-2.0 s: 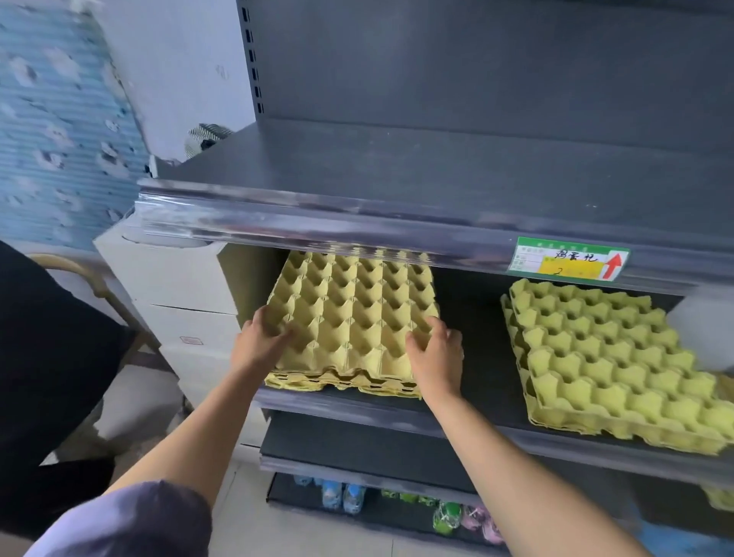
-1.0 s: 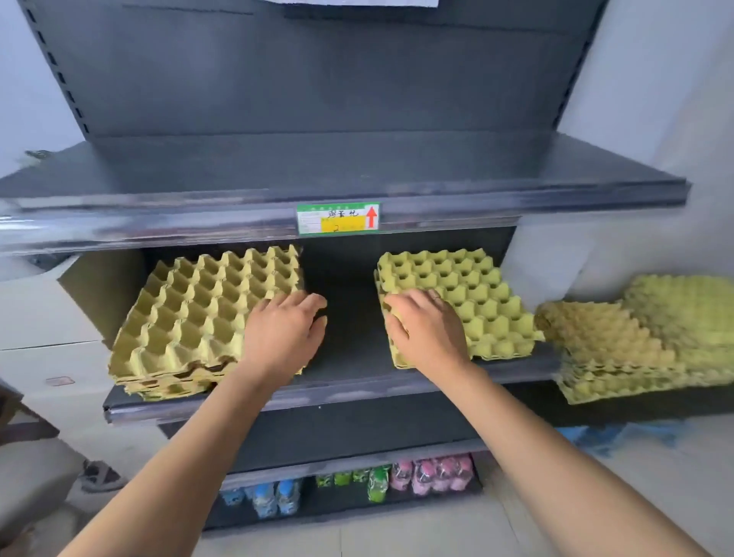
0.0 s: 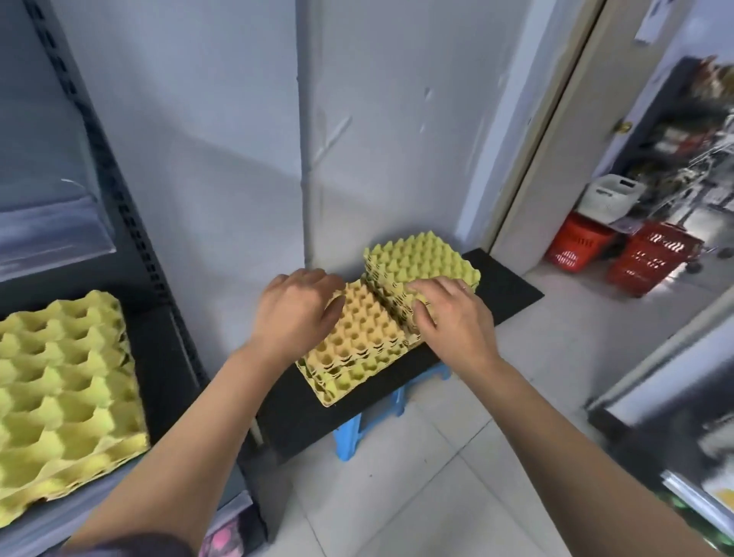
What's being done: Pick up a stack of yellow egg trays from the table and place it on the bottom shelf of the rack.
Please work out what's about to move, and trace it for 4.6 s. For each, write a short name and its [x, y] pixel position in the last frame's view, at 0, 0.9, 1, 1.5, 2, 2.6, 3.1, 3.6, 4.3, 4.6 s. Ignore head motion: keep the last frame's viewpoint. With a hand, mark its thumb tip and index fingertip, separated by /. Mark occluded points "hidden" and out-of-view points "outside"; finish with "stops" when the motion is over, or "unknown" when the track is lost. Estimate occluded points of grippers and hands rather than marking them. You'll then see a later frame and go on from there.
orange-yellow egg tray stack: [356, 330] [356, 330] [356, 330] [342, 326] [331, 286] [324, 238] [230, 321] outside [45, 373] [70, 363]
left hand: [339, 297]/[333, 297] [348, 299]/[343, 294] [341, 310]/[333, 303] [326, 338]/[305, 346] [317, 292]/[290, 292] [324, 241]/[285, 237] [284, 361]/[205, 371] outside outside outside
right hand: [417, 298]/[410, 289] [390, 290]/[381, 281] [385, 303]/[379, 292] [367, 328]/[378, 310] [372, 281]/[377, 265] [392, 229]/[396, 214] [359, 300]/[351, 276] [128, 458]/[159, 377] [45, 385]/[101, 338] [34, 375]/[95, 330]

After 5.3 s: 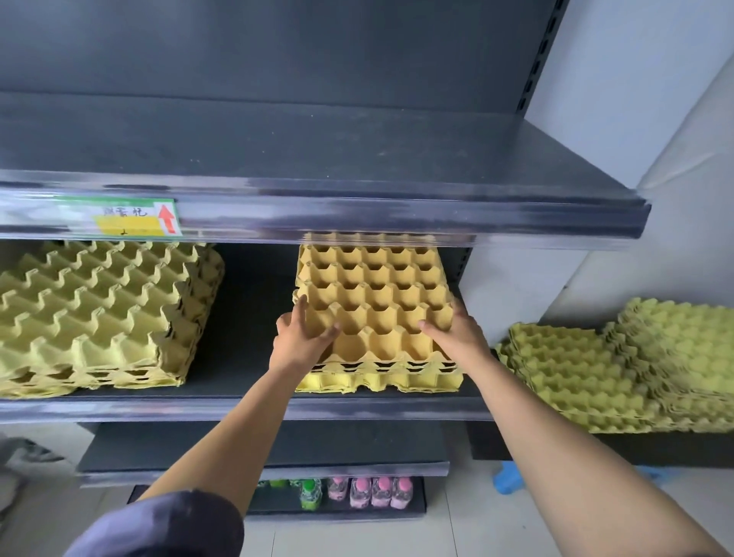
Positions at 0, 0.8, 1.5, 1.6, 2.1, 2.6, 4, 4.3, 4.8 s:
yellow egg tray stack: [685, 342] [685, 342] [685, 342] [685, 342] [685, 342] [685, 342] outside outside outside
left hand: [342, 323]/[304, 295] [478, 309]/[474, 292] outside outside outside outside [707, 316]/[685, 311] outside/[726, 269] outside
right hand: [414, 320]/[450, 296] [565, 314]/[558, 302] outside outside outside outside outside outside outside

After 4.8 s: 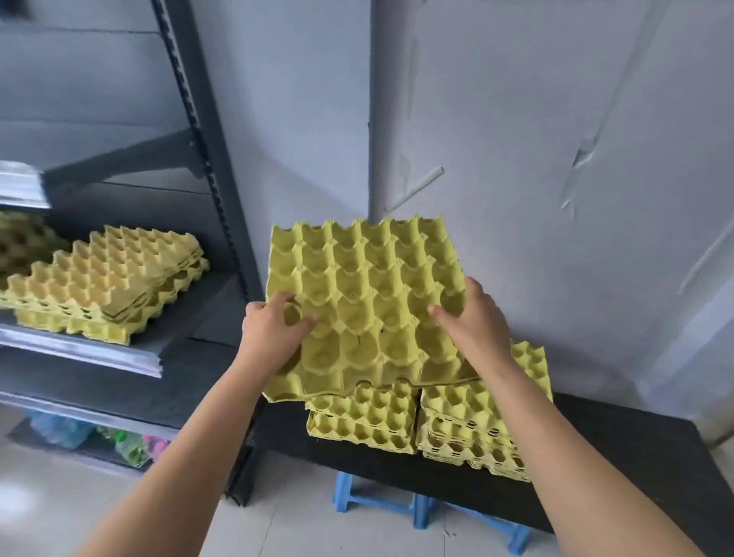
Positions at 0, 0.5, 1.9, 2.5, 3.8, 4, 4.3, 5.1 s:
yellow egg tray stack: [367, 304] [118, 348] outside outside outside stops
left hand: [316, 313]/[292, 291] [1, 384]/outside outside outside outside outside outside [224, 271]/[252, 272]
right hand: [429, 304]/[467, 276] [174, 329]/[224, 287] outside outside outside outside outside [262, 317]/[287, 312]

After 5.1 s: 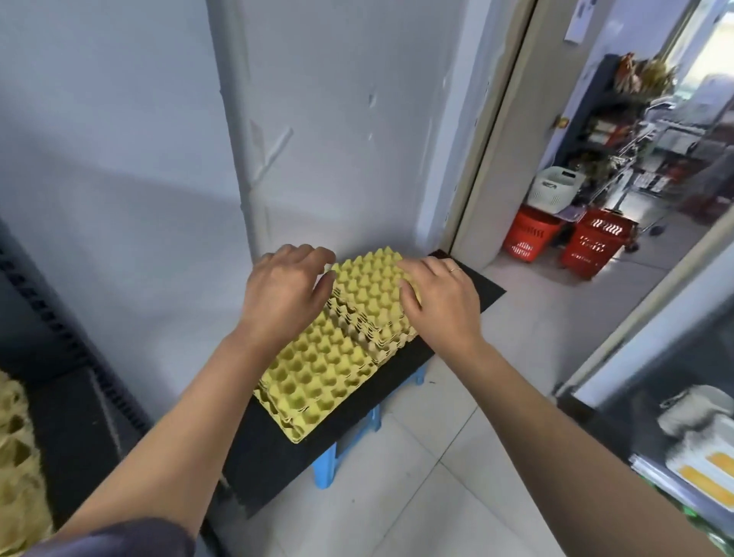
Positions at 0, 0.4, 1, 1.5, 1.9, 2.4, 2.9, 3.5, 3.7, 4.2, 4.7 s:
yellow egg tray stack: [315, 370] [315, 370] [315, 370] [305, 357] [294, 331] [301, 278] [303, 293] [213, 417] [209, 475] outside outside
left hand: [329, 270]/[326, 265] [319, 274]/[314, 274] [288, 356]/[277, 347] [289, 374]/[265, 387] [276, 344]/[251, 360] [279, 294]/[245, 311] [316, 333]/[242, 356] outside outside outside outside
right hand: [404, 276]/[400, 267] [397, 261]/[391, 259] [345, 338]/[342, 325] [328, 343]/[343, 341] [326, 318]/[341, 313] [343, 260]/[360, 255] [372, 271]/[376, 248] [313, 417]/[321, 382] [302, 480]/[316, 437] [62, 541]/[120, 470] outside

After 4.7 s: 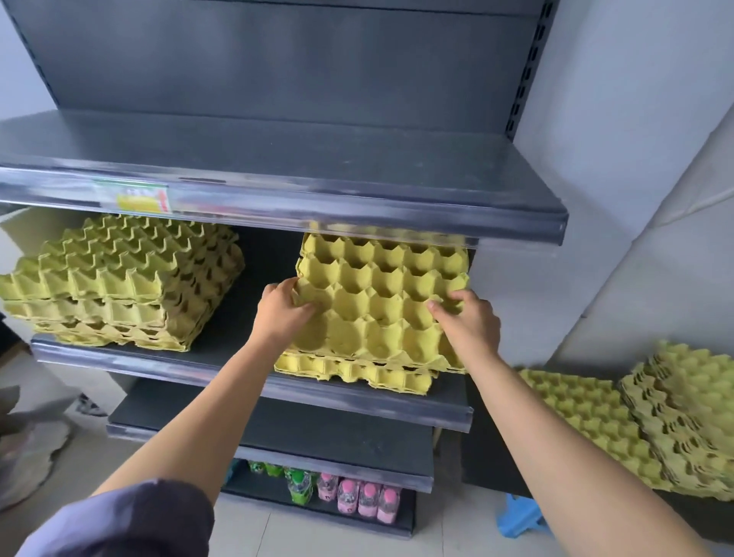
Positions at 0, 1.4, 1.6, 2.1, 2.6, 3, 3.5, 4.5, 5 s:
yellow egg tray stack: [381, 299] [366, 280] stops
yellow egg tray stack: [700, 390] [700, 390] [700, 390] [700, 390] [700, 390] [700, 390] [700, 390] outside outside
left hand: [318, 300]/[299, 277] [339, 285]/[339, 273] [421, 300]/[421, 288] outside outside outside outside/[723, 376] [730, 380]/[693, 364] outside
right hand: [429, 299]/[448, 296] [455, 297]/[460, 284] [544, 319]/[546, 306] outside outside outside outside outside outside

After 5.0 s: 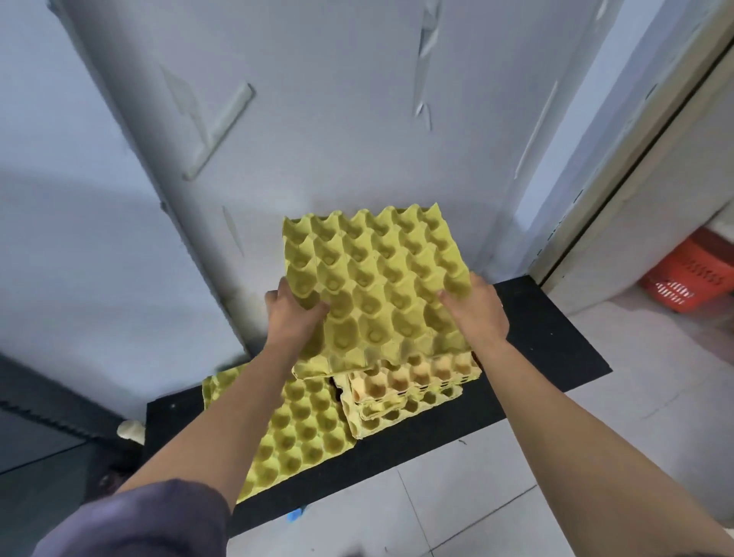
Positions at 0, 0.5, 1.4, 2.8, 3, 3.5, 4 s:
yellow egg tray stack: [376, 289] [284, 383] hidden hidden outside hidden hidden
left hand: [331, 302]/[299, 283] [204, 441]/[153, 388] unknown
right hand: [436, 286]/[455, 285] [393, 348]/[433, 307] unknown

